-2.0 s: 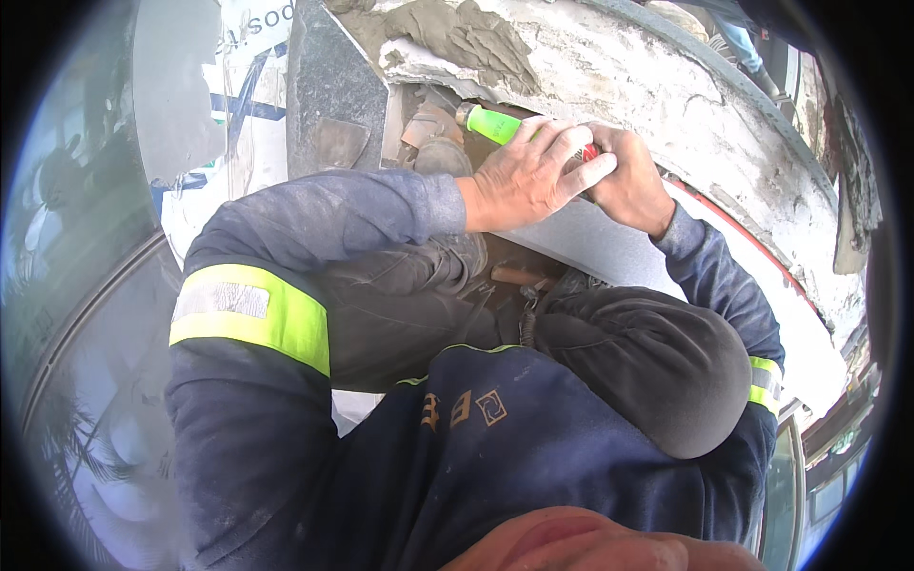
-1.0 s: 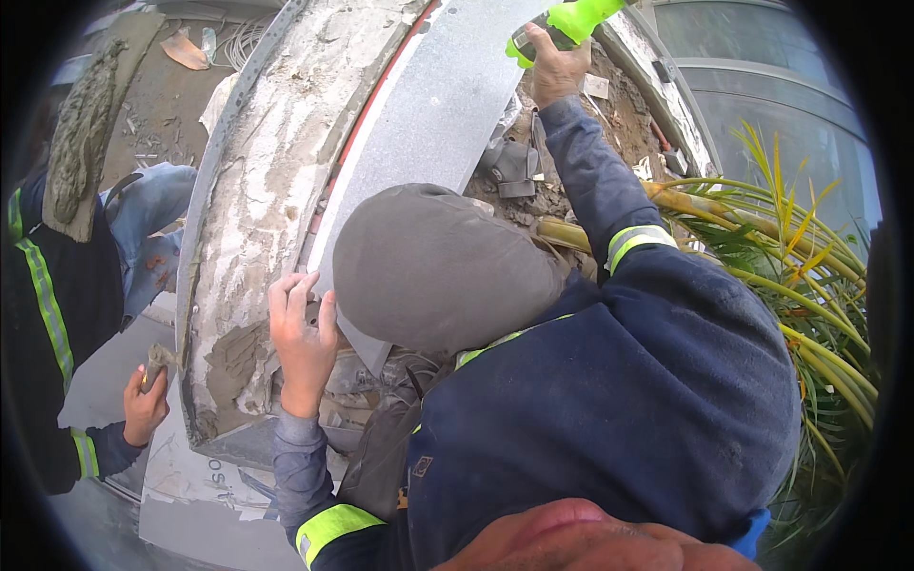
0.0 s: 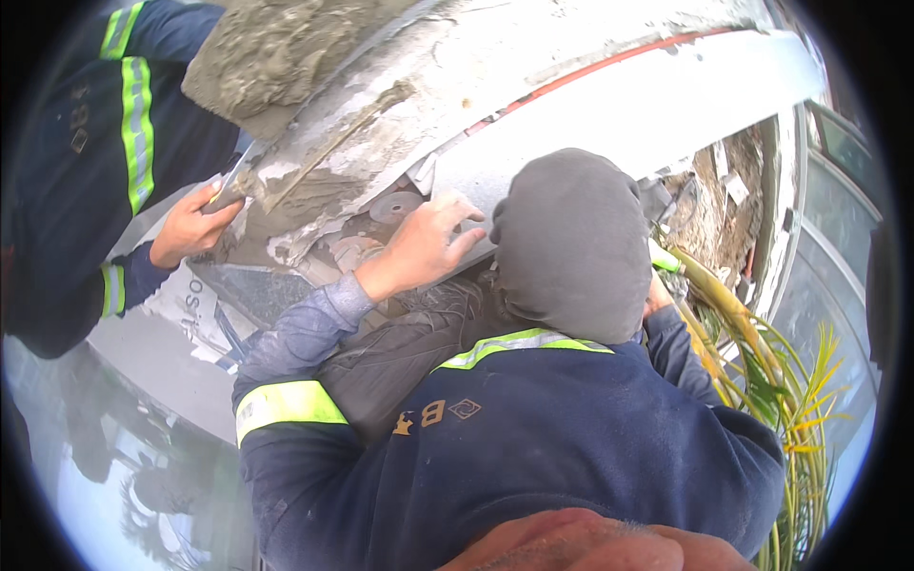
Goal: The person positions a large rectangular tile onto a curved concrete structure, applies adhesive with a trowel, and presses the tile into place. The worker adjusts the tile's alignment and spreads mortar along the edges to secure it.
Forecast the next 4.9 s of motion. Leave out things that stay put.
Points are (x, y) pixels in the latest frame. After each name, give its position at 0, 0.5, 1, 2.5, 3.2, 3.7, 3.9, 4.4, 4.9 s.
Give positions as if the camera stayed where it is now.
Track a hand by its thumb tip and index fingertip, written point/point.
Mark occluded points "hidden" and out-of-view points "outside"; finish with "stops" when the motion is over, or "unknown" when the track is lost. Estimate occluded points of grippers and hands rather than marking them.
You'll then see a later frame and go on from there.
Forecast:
green plastic soda bottle: (657, 256) hidden hidden hidden hidden (636, 241) stops
left hand: (479, 235)/(478, 217) (432, 379)/(433, 328) (425, 427)/(398, 383) (579, 357)/(580, 360) (487, 411)/(487, 411) (343, 354)/(338, 354) (342, 362)/(343, 362) (482, 346)/(477, 346) (419, 287)/(389, 275)
right hand: (634, 251)/(612, 253) outside outside (385, 305)/(352, 311) (319, 289)/(273, 281) unknown

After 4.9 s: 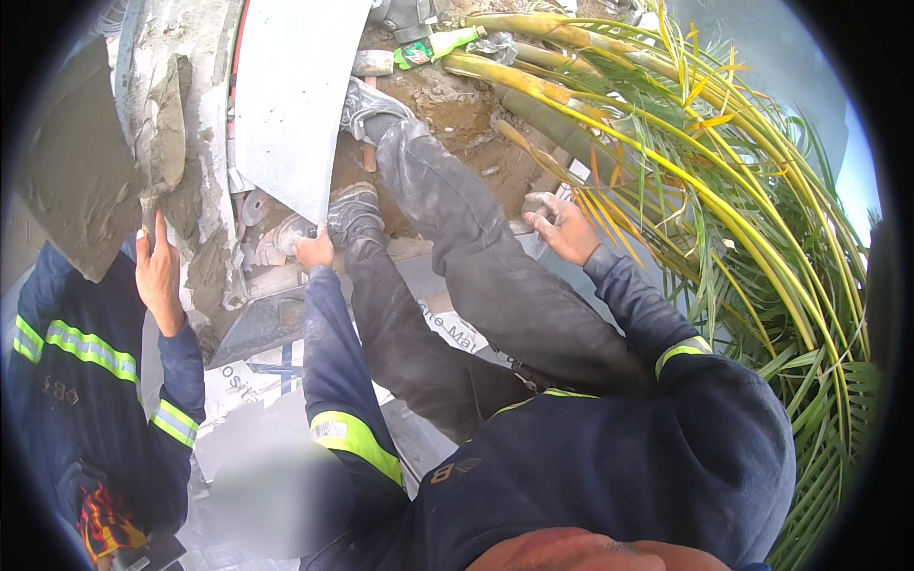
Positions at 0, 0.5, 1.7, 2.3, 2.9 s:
left hand: (318, 222)/(296, 234) (291, 203)/(300, 204) (332, 221)/(318, 223) (617, 249)/(613, 239) (643, 191)/(647, 179)
right hand: (528, 218)/(528, 201) (553, 126)/(548, 87) (556, 67)/(570, 58) (351, 207)/(340, 183) (285, 385)/(263, 367)

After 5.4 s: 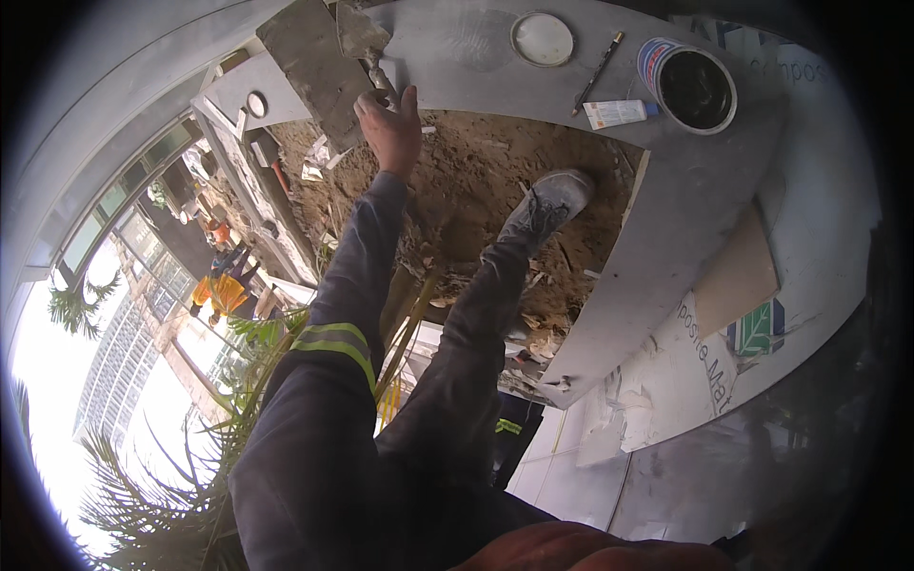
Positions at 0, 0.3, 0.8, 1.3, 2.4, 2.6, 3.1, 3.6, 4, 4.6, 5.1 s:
pointed mortar trowel: (366, 47) (389, 50) (463, 170) (532, 410) (447, 404) (426, 404) (441, 385) (457, 383) (466, 376) (479, 390) (483, 389)
left hand: (418, 89)/(393, 91) (401, 88)/(385, 96) (482, 236)/(471, 231) (395, 294)/(389, 272) (560, 519)/(568, 516) (513, 489)/(518, 487) (493, 464)/(498, 459) (449, 381)/(452, 373) (434, 387)/(439, 378) stops

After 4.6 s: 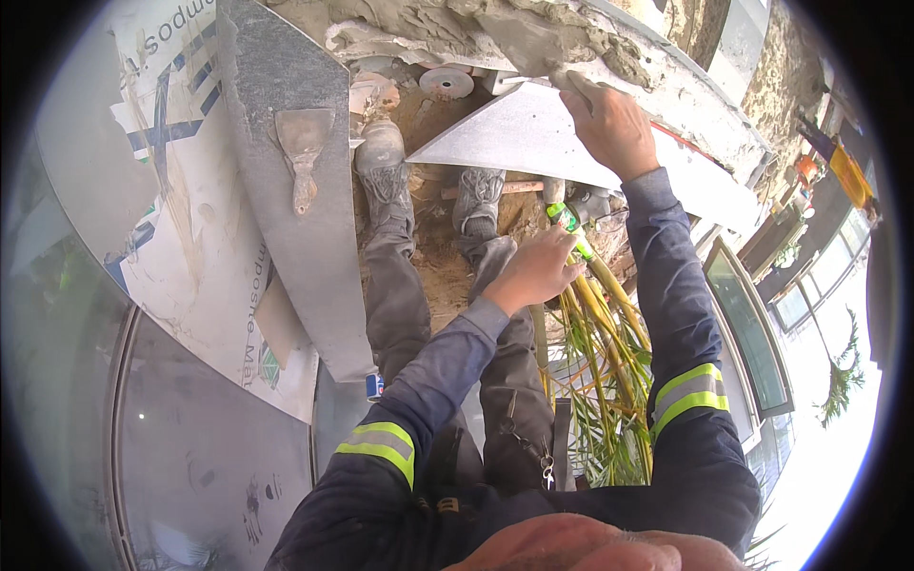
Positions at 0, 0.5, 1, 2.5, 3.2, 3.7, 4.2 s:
pointed mortar trowel: (543, 57) (533, 30) (610, 51) (525, 33) (483, 22) outside hidden
left hand: (580, 269)/(574, 240) (584, 269)/(577, 239) (580, 272)/(575, 243) (583, 269)/(577, 242) (587, 261)/(582, 235) (599, 266)/(595, 236) (596, 254)/(592, 224)
right hand: (560, 91)/(564, 74) (561, 51)/(568, 50) (620, 70)/(623, 72) (542, 56)/(542, 39) (497, 30)/(505, 18) (445, 12)/(450, 9) outside

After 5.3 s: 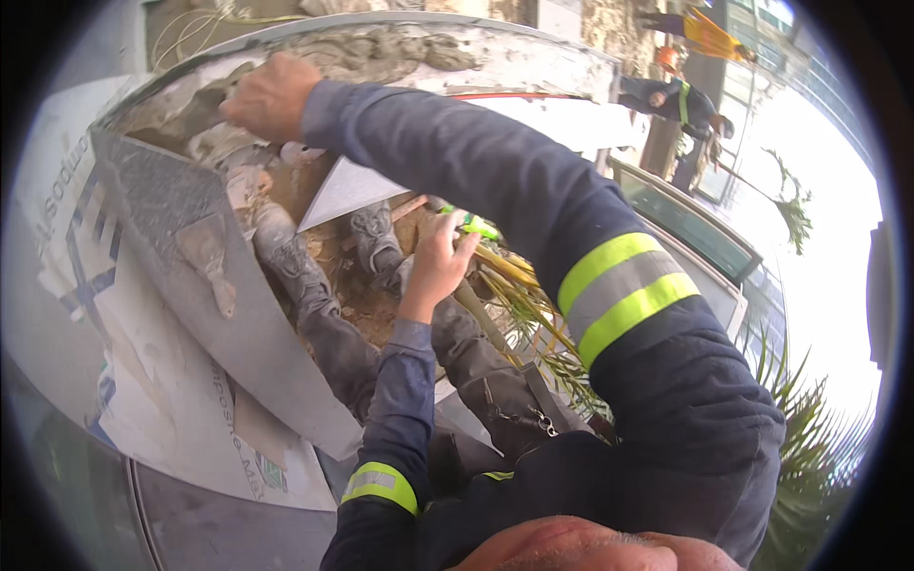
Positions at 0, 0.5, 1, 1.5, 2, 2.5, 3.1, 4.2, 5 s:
pointed mortar trowel: (208, 108) (221, 96) (234, 84) (226, 82) (218, 80) (209, 78) (215, 72) hidden (258, 71)
left hand: (476, 237)/(466, 216) (490, 228)/(476, 205) (488, 221)/(472, 196) (492, 220)/(472, 193) (490, 214)/(469, 183) (494, 215)/(475, 190) (498, 219)/(482, 197) (496, 210)/(477, 182) (503, 221)/(487, 198)
right hand: (246, 116)/(245, 116) (222, 106)/(219, 101) (233, 83)/(227, 96) (188, 84)/(189, 86) (187, 87)/(176, 82) (210, 65)/(199, 81) (200, 76)/(180, 83) (180, 71)/(186, 71) (297, 67)/(265, 68)

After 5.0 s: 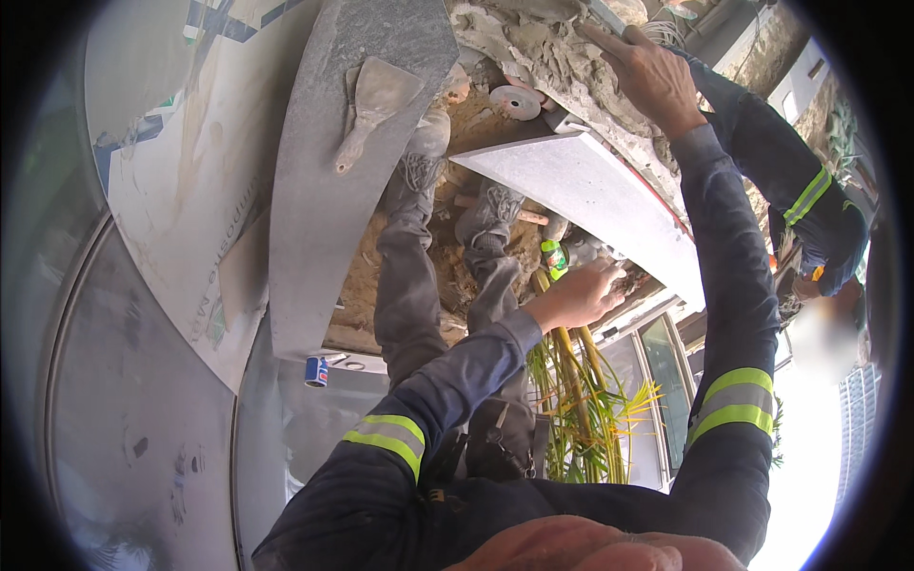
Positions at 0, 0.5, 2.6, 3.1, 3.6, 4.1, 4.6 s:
pointed mortar trowel: (576, 23) (611, 53) (673, 214) (686, 241) (691, 246) (677, 216) (684, 214)
left hand: (621, 299)/(620, 272) (616, 303)/(612, 276) (553, 307)/(558, 287) (554, 308)/(555, 289) (549, 304)/(547, 286) (553, 307)/(553, 290) (558, 313)/(557, 295)
right hand: (605, 56)/(583, 28) (624, 76)/(621, 58) (654, 239)/(639, 238) (664, 247)/(655, 246) (691, 246)/(678, 247) (676, 224)/(663, 216) (671, 248)/(661, 237)

